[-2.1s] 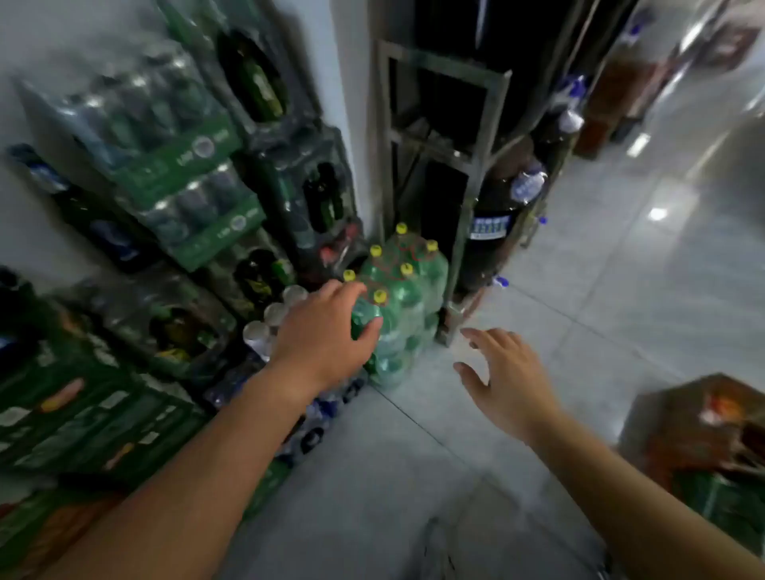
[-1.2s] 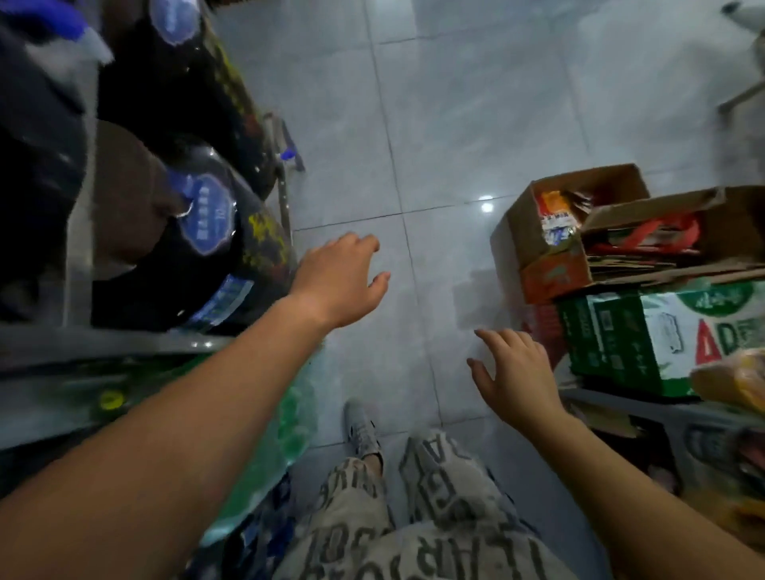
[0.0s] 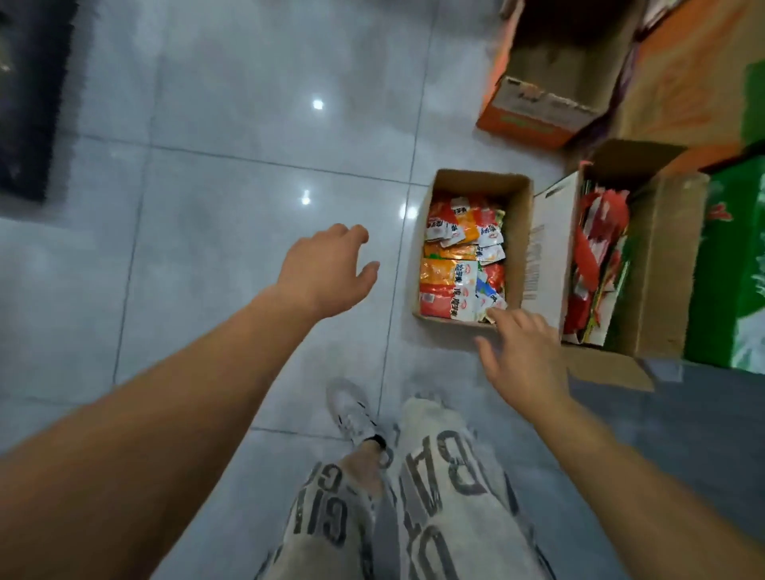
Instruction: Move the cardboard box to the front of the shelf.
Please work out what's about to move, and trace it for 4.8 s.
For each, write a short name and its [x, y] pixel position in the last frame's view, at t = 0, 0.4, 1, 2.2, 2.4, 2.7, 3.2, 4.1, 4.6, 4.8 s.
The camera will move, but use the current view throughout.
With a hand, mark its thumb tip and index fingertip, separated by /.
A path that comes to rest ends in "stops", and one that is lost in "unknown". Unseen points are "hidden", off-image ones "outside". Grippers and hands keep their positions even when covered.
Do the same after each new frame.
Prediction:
brown cardboard box of snacks: [473, 249] [473, 249] [474, 256] [429, 226] [401, 195] [348, 142] [131, 97] outside outside outside
left hand: [376, 259]/[362, 233] [455, 193]/[452, 177] [475, 203]/[490, 177] [405, 138]/[411, 141] [360, 99]/[364, 108] [228, 65]/[241, 57] outside outside outside outside
right hand: [483, 340]/[494, 317] [469, 299]/[484, 294] [458, 310]/[477, 316] [465, 290]/[485, 291] [461, 249]/[478, 248] [441, 150]/[457, 140] [207, 13]/outside outside outside outside

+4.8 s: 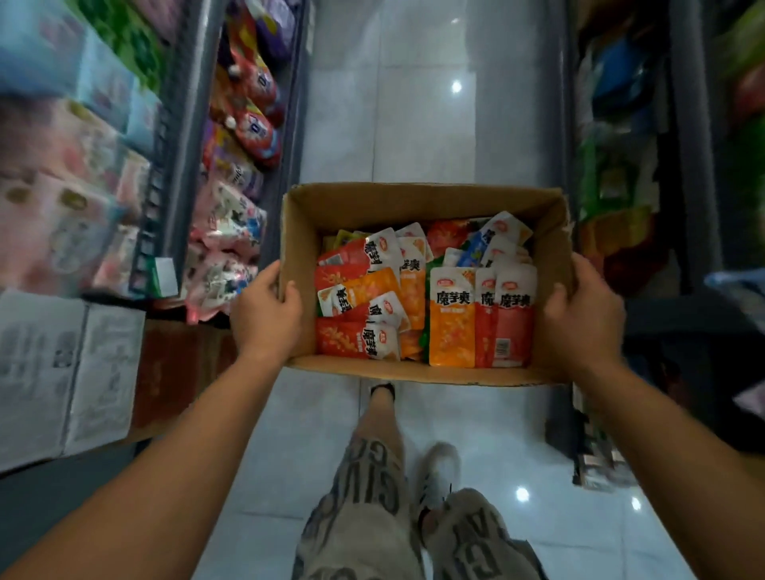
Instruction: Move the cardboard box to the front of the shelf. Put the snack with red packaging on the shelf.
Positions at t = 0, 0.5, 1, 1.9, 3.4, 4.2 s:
brown cardboard box of snacks: [427, 285] outside outside outside outside outside
left hand: [292, 282]/[281, 264] outside outside outside outside outside
right hand: [560, 287]/[558, 257] outside outside outside outside outside

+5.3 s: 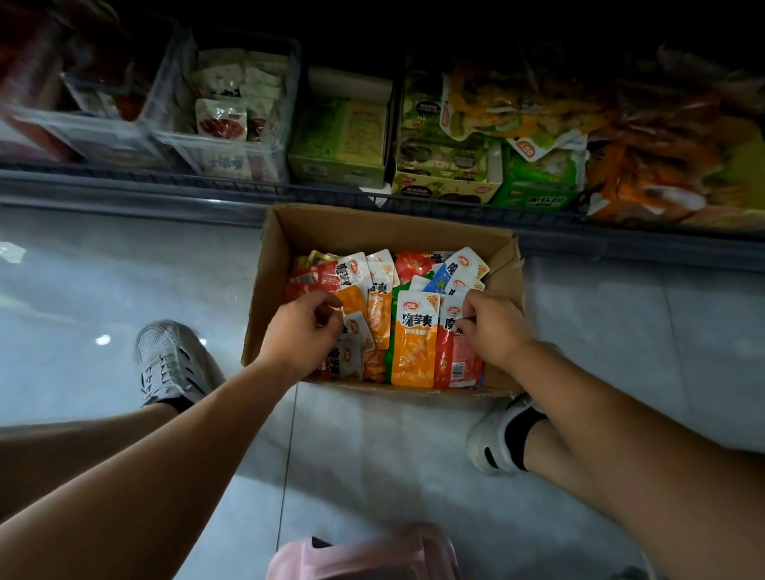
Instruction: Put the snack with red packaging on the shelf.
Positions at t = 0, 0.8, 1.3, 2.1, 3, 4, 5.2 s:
bunch of red snack packets: [344, 331] [351, 306] [352, 312] [327, 305] [332, 325] [332, 325] [361, 288]
red snack packet: [415, 265] [415, 265] [415, 265] [415, 265] [403, 249] [407, 266] [385, 294]
left hand: [338, 310]/[342, 301] [352, 304]/[345, 290] [353, 310]/[344, 293] [330, 293]/[319, 279] [335, 302]/[325, 287] [335, 302]/[323, 288] [354, 294]/[352, 282]
right hand: [456, 319]/[466, 316] [450, 319]/[453, 289] [450, 316]/[446, 317] [432, 285]/[429, 264] [409, 273]/[415, 260] [420, 285]/[420, 279] [404, 286]/[402, 281]

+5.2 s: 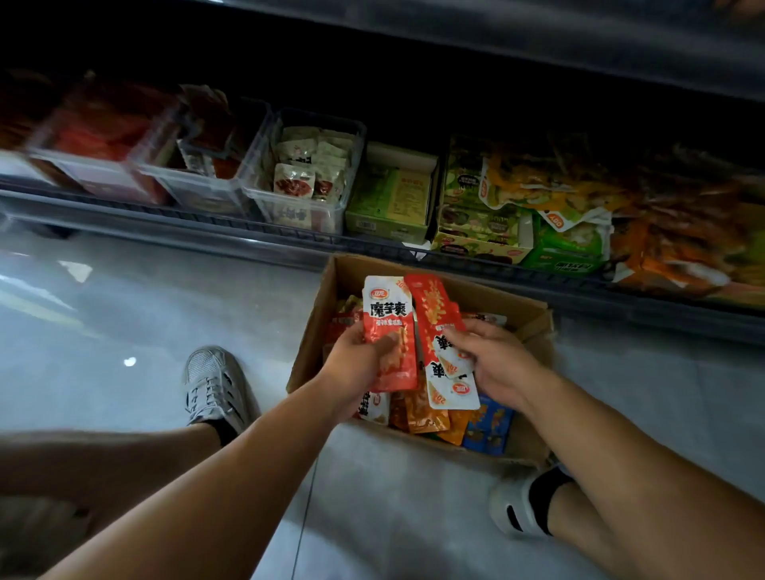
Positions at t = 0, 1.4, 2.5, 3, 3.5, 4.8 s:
bunch of red snack packets: [388, 332] [389, 329] [413, 125] outside outside outside
red snack packet: [440, 337] [456, 290] hidden hidden hidden hidden
left hand: [395, 336]/[394, 326] [404, 334]/[390, 319] [417, 151]/[395, 120] outside outside outside
right hand: [441, 333]/[438, 328] [481, 283]/[483, 278] [424, 154]/[420, 105] outside outside outside

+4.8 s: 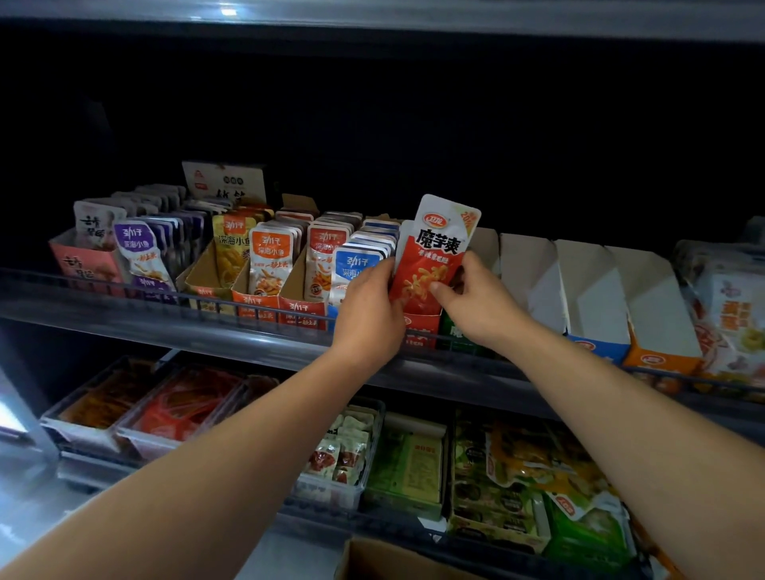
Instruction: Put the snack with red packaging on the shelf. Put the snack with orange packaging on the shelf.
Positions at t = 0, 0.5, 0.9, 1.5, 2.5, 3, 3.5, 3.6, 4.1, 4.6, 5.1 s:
bunch of red snack packets: [432, 256] [432, 263] [420, 274] [421, 266] [420, 261] [419, 261] [421, 303] [421, 303] hidden hidden hidden
left hand: [400, 293]/[404, 265] [418, 299]/[405, 275] [410, 304]/[394, 279] [404, 312]/[397, 311] [403, 307]/[399, 300] [401, 307]/[396, 295] [391, 493]/[384, 489] [383, 570]/[380, 567] outside outside outside
right hand: [428, 275]/[438, 255] [414, 286]/[423, 257] [422, 279]/[434, 229] [419, 265]/[430, 221] [426, 230]/[435, 194] [436, 255]/[441, 223] [466, 561]/[460, 527] outside outside outside outside

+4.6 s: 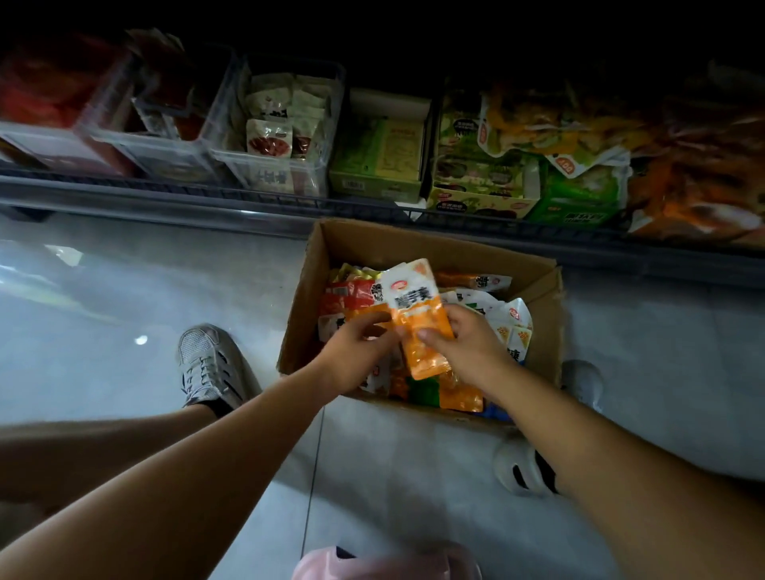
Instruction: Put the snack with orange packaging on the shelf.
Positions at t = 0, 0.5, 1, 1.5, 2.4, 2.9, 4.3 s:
bunch of orange snack packets: [417, 318] [378, 325] [382, 316] [362, 323] [359, 323] [334, 310] [320, 306]
orange snack packet: [460, 390] [464, 363] [444, 333] hidden hidden hidden hidden
orange snack packet: [473, 281] [473, 281] [462, 278] [454, 275] [432, 304] [345, 315] hidden
left hand: [402, 328]/[401, 322] [369, 317]/[364, 305] [407, 323]/[376, 299] [367, 321]/[353, 305] [360, 317]/[353, 303] [347, 311]/[324, 286] [328, 310]/[307, 288]
right hand: [417, 327]/[418, 314] [466, 340]/[475, 312] [462, 282]/[457, 287] [456, 300]/[466, 270] [435, 299]/[440, 290] [406, 299]/[411, 290] [402, 338]/[402, 317]

